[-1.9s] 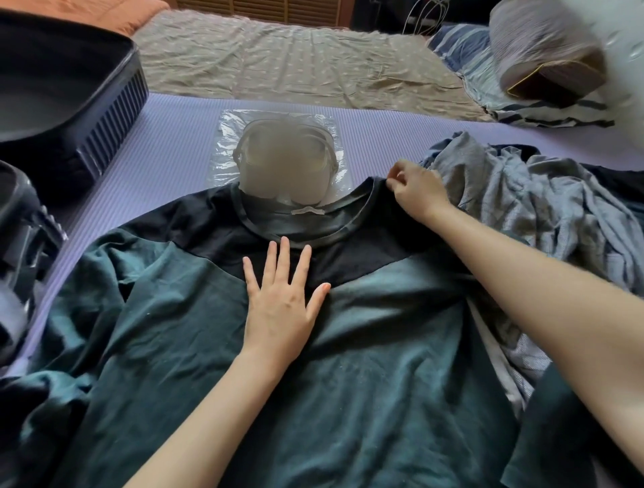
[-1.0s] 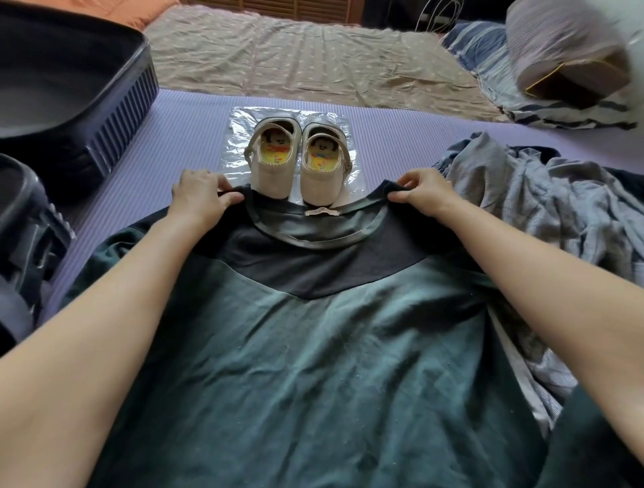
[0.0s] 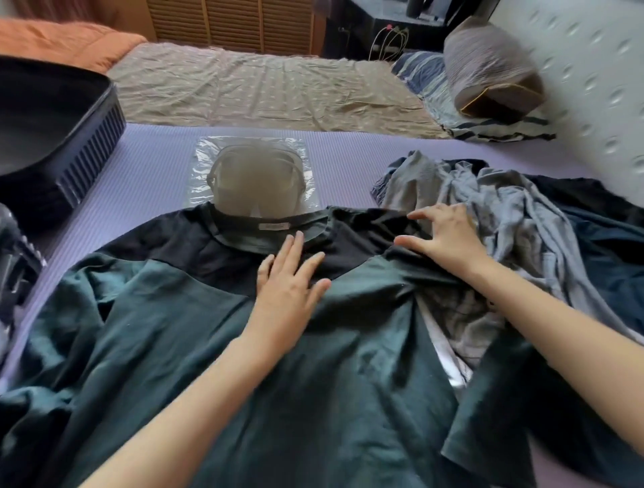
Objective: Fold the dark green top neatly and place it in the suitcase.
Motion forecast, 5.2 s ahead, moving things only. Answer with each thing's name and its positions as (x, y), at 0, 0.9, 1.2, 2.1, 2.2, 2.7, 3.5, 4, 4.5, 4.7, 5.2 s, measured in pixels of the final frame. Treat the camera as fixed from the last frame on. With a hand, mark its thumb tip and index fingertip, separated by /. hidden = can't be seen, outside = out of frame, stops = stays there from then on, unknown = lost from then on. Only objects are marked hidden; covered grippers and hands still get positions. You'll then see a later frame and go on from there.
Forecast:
dark green long-sleeved top: (257, 377) (261, 395) (271, 405) (281, 408) (282, 404) (265, 433) (247, 467) outside (266, 444) (264, 424) (257, 407)
left hand: (331, 279)/(323, 251) (421, 362)/(402, 319) (433, 392)/(447, 371) (351, 352)/(317, 298) (323, 336)/(295, 297) (200, 413)/(189, 398) outside outside (88, 475)/(78, 429) (119, 407)/(115, 361) (123, 307)/(118, 305)
right hand: (394, 238)/(409, 217) (484, 327)/(531, 286) (533, 327)/(543, 331) (402, 417)/(398, 384) (382, 401)/(381, 366) (312, 468)/(313, 372) outside outside (291, 341)/(297, 316) (266, 411)/(276, 349) (297, 285)/(293, 288)

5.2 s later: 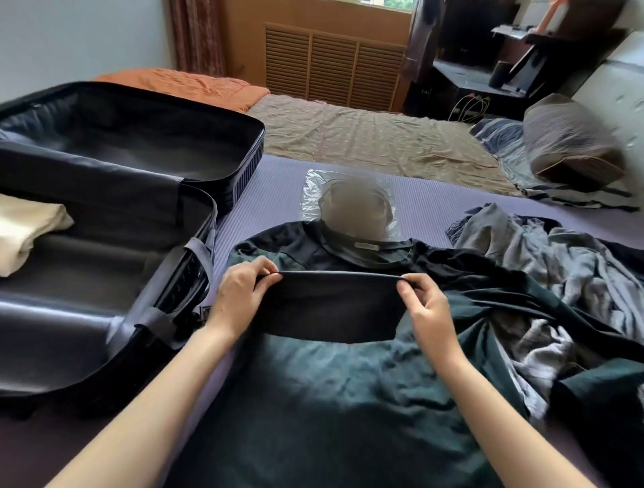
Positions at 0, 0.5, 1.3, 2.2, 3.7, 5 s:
dark green long-sleeved top: (357, 362) (357, 350) (355, 339) (349, 329) (347, 336) (366, 345)
left hand: (277, 275)/(273, 273) (273, 266)/(267, 260) (288, 235)/(276, 219) (255, 271)/(251, 255) (303, 265)/(290, 239) (444, 289)/(442, 282)
right hand: (397, 283)/(395, 283) (397, 282)/(400, 282) (418, 254)/(427, 248) (254, 229)/(265, 228) (363, 278)/(375, 255) (562, 352)/(536, 349)

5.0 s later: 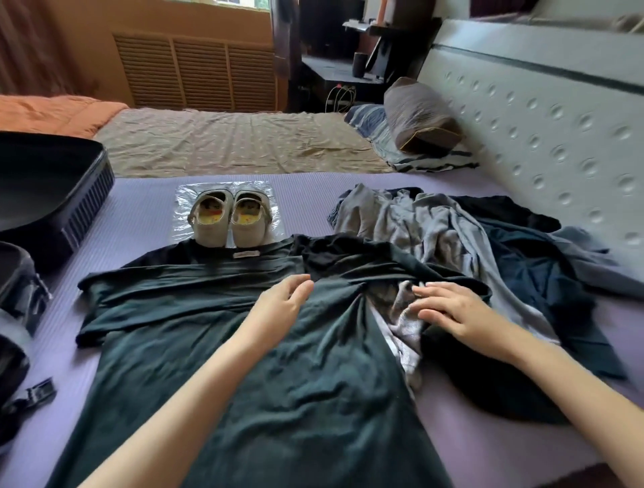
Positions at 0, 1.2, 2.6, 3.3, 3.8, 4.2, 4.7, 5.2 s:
dark green long-sleeved top: (247, 362) (250, 375) (245, 369) (252, 366) (246, 362) stops
left hand: (309, 282)/(312, 274) (197, 343)/(173, 323) (141, 251)/(140, 258) (164, 316)/(159, 305) (145, 274)/(138, 276) (133, 269)/(127, 268) (132, 280)/(133, 262) (145, 286)/(149, 269)
right hand: (412, 311)/(404, 311) (340, 337)/(328, 309) (317, 280)/(316, 270) (311, 264)/(308, 251) (320, 238)/(320, 240) (321, 243)/(315, 244) (343, 272)/(338, 264) (325, 247)/(326, 241)

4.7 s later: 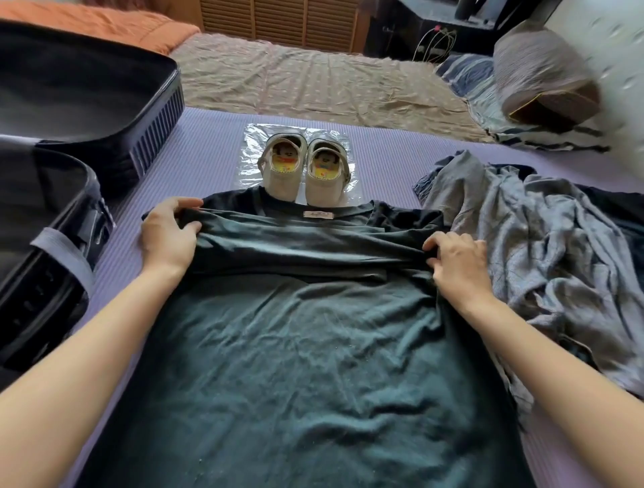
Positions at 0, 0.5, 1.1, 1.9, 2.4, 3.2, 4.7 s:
dark green long-sleeved top: (307, 337) (308, 338) (309, 336) (310, 339) (314, 338) (312, 337) (346, 351)
left hand: (197, 222)/(199, 202) (209, 232)/(215, 213) (236, 228)/(206, 206) (212, 233)/(213, 217) (267, 259)/(260, 227) (213, 293)/(195, 258) (268, 353)/(259, 333)
right hand: (433, 257)/(428, 246) (417, 223)/(417, 215) (408, 246)/(418, 234) (457, 276)/(451, 276) (388, 265)/(402, 232) (347, 273)/(355, 247) (314, 232)/(305, 237)

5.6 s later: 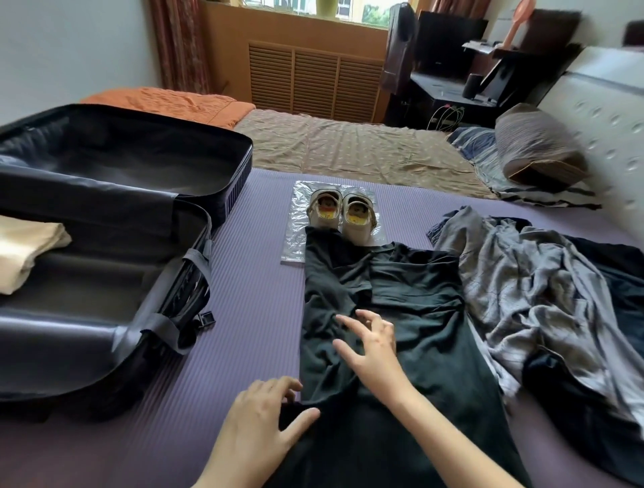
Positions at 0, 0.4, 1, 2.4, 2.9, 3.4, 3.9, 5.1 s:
dark green long-sleeved top: (387, 357) (407, 393) (404, 402) (407, 404) (408, 409) (400, 393) (389, 360) (383, 351)
left hand: (324, 414)/(310, 391) outside/(326, 478) outside outside outside/(318, 456) (319, 380)/(329, 354) (324, 325)/(318, 299) (419, 280)/(408, 260)
right hand: (330, 338)/(335, 316) (357, 440)/(351, 427) outside/(386, 487) outside outside/(363, 459) (346, 402)/(346, 362) (336, 371)/(340, 338) (454, 360)/(463, 349)

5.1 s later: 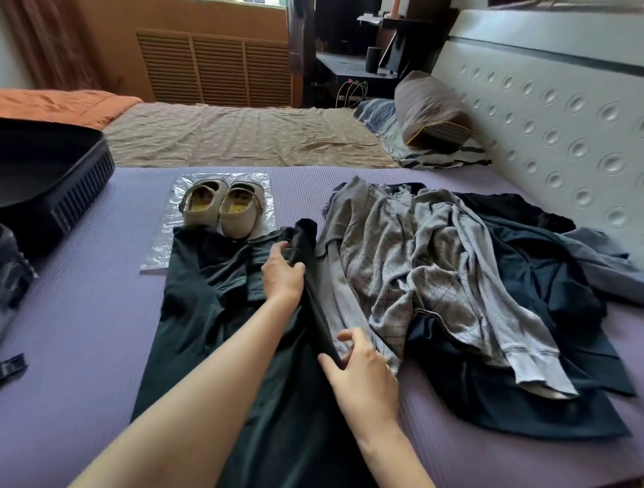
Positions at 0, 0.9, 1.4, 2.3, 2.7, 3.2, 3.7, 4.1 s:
dark green long-sleeved top: (252, 352) (221, 352) (213, 360) (185, 417) (196, 419) (198, 425) (199, 419) (196, 437)
left hand: (296, 263)/(285, 243) (214, 269)/(224, 236) (205, 288)/(202, 261) outside outside outside outside outside
right hand: (319, 345)/(333, 330) (214, 407)/(216, 383) (241, 431)/(258, 402) outside outside outside outside outside

